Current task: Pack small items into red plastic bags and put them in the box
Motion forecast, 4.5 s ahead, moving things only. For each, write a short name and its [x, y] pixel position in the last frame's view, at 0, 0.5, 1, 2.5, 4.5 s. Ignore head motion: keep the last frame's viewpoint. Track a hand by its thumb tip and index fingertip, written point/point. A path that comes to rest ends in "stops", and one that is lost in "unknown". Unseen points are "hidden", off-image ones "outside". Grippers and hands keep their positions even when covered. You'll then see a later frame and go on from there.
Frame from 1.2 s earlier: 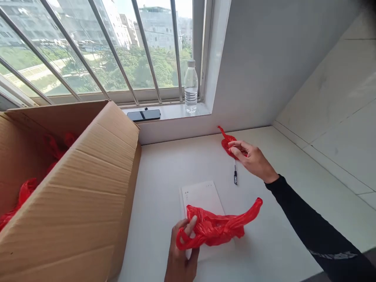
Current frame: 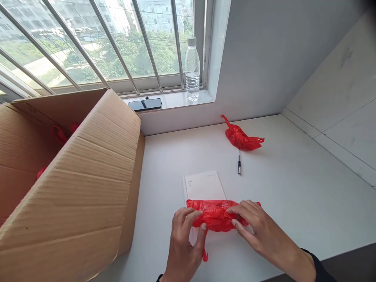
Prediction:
red plastic bag: [214, 215] [215, 218] [215, 215] [215, 218] [207, 224]
left hand: [202, 225]/[204, 216] [200, 224]/[203, 219] [203, 222]/[205, 224] [189, 222]/[180, 224] [186, 214]/[188, 236]
right hand: [238, 219]/[227, 216] [235, 219]/[231, 220] [235, 216]/[233, 220] [295, 241]/[252, 226] [234, 243]/[215, 236]

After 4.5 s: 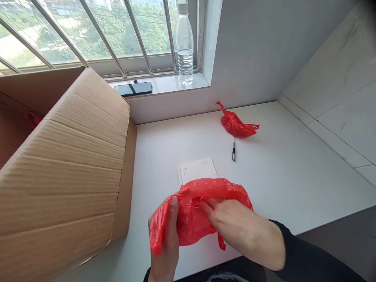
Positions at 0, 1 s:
red plastic bag: [200, 208] [207, 211]
left hand: [177, 200]/[180, 220] [192, 204]/[186, 226]
right hand: [226, 224]/[207, 219] [228, 223]/[217, 222]

